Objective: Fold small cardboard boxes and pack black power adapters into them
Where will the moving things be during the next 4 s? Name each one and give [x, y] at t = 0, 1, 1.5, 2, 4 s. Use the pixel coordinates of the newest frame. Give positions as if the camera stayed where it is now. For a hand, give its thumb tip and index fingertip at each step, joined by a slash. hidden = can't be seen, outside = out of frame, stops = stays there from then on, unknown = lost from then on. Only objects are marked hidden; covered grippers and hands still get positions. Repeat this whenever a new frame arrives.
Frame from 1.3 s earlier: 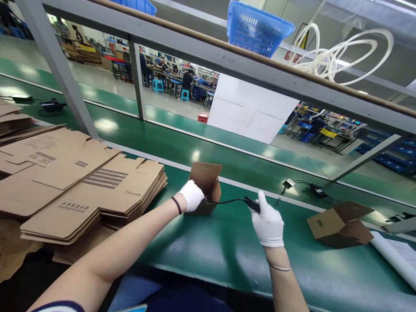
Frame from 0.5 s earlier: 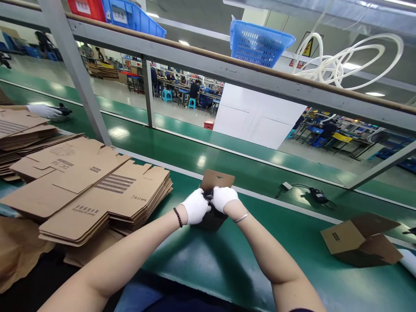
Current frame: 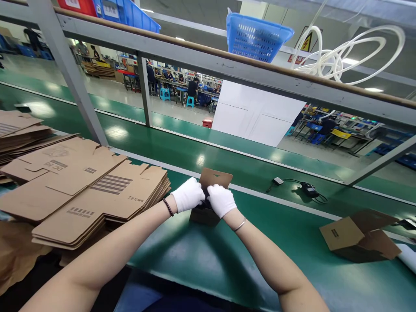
small brown cardboard box: [211, 199] [209, 198] [208, 197] [211, 199] [97, 134]
small brown cardboard box: [104, 198] [104, 198] [104, 198] [104, 198] [227, 204]
left hand: [201, 201]/[197, 202] [194, 206]/[191, 208] unknown
right hand: [211, 195]/[211, 194] [200, 208]/[205, 203] [202, 210]/[201, 202] [207, 207]/[207, 208] [251, 191]/[233, 181]

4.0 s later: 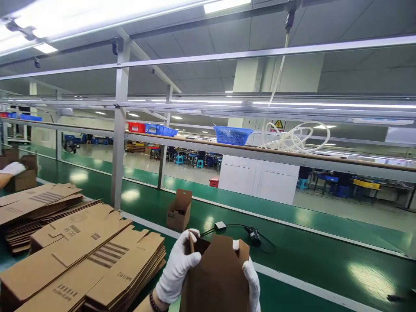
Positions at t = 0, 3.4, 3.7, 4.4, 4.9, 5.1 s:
small brown cardboard box: [216, 277] [159, 243] [192, 251] [204, 266] [203, 267] [192, 260]
left hand: [200, 254]/[194, 241] [135, 248]/[153, 230] [157, 245]/[156, 230] [182, 251]/[188, 246] [182, 250]/[183, 252] [176, 251]/[178, 245]

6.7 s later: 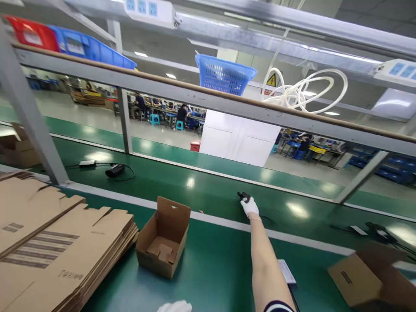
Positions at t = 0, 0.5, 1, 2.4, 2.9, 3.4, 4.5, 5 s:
small brown cardboard box: [164, 239] [164, 239] [164, 239] [182, 249] [186, 247] [190, 244] [192, 240] [196, 239]
black power adapter with cable: [245, 198] [252, 216] outside hidden hidden hidden hidden outside
right hand: [243, 202]/[249, 200] [256, 211]/[244, 211] outside/[225, 309] [200, 248]/[196, 218] [185, 248]/[179, 233] [189, 253]/[182, 240] unknown

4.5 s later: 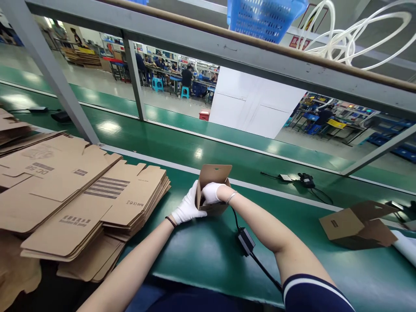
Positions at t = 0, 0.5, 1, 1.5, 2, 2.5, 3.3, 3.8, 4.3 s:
small brown cardboard box: [213, 191] [218, 192] [219, 192] [221, 194] [221, 196] [229, 191] [220, 192] [219, 194] [180, 143]
black power adapter with cable: hidden [224, 204] [217, 215] [208, 189] [210, 199] [213, 197] [217, 199] hidden hidden
left hand: [207, 213]/[200, 180] [209, 205]/[209, 204] [211, 203]/[208, 203] [207, 208]/[210, 198] [205, 192]/[205, 195] [203, 195]/[204, 198] [204, 199]/[208, 200] [217, 192]/[214, 189] [161, 189]/[152, 175]

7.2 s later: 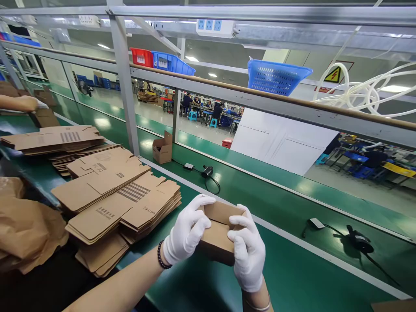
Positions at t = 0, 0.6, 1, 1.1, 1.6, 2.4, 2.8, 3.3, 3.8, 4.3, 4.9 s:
small brown cardboard box: [220, 232] [203, 193] [202, 195] [199, 197] [190, 187] [205, 210] stops
black power adapter with cable: [358, 242] [358, 242] [358, 242] [358, 242] [358, 242] [358, 242] [301, 202] [282, 206] [276, 231] [277, 234] [199, 235]
left hand: [205, 217]/[208, 229] [173, 180]/[165, 171] [164, 177]/[168, 175] [164, 176]/[171, 174] [158, 179]/[167, 174] [197, 225]/[196, 224] [192, 231]/[197, 214] [207, 252]/[218, 242] [205, 256]/[217, 249] [215, 272]/[223, 251] [199, 239]/[217, 221]
right hand: [236, 232]/[230, 243] [244, 208]/[245, 195] [230, 212]/[229, 205] [228, 218]/[227, 214] [255, 203]/[254, 197] [244, 192]/[244, 192] [254, 203]/[259, 203] [272, 217]/[274, 220] [272, 265]/[276, 278] [275, 227]/[270, 221] [244, 263]/[242, 263]

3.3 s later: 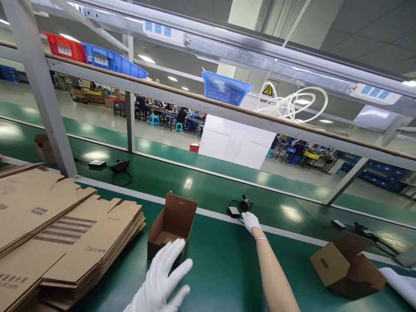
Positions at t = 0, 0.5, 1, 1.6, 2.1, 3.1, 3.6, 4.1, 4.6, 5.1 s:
small brown cardboard box: [172, 229] [172, 229] [172, 229] [172, 229] [172, 229] [185, 236] [187, 229] [186, 228] [188, 232] [188, 235]
black power adapter with cable: [245, 205] [243, 229] [241, 236] [162, 269] [180, 302] hidden [140, 250] [109, 264] [175, 262] [157, 265]
left hand: [180, 277]/[190, 260] [178, 282]/[191, 269] [191, 296]/[197, 268] [166, 269]/[187, 237] outside/[199, 280] [171, 267]/[166, 210] [178, 257]/[170, 211] [177, 256]/[172, 213] [172, 268]/[180, 250] [176, 265]/[181, 247]
right hand: [241, 213]/[242, 216] [245, 260]/[250, 270] [243, 223]/[239, 218] [218, 274]/[217, 274] [185, 252]/[186, 255] [182, 219]/[181, 212] [182, 239]/[179, 235] [169, 225]/[172, 222] [225, 257]/[228, 261] [201, 233]/[198, 226]

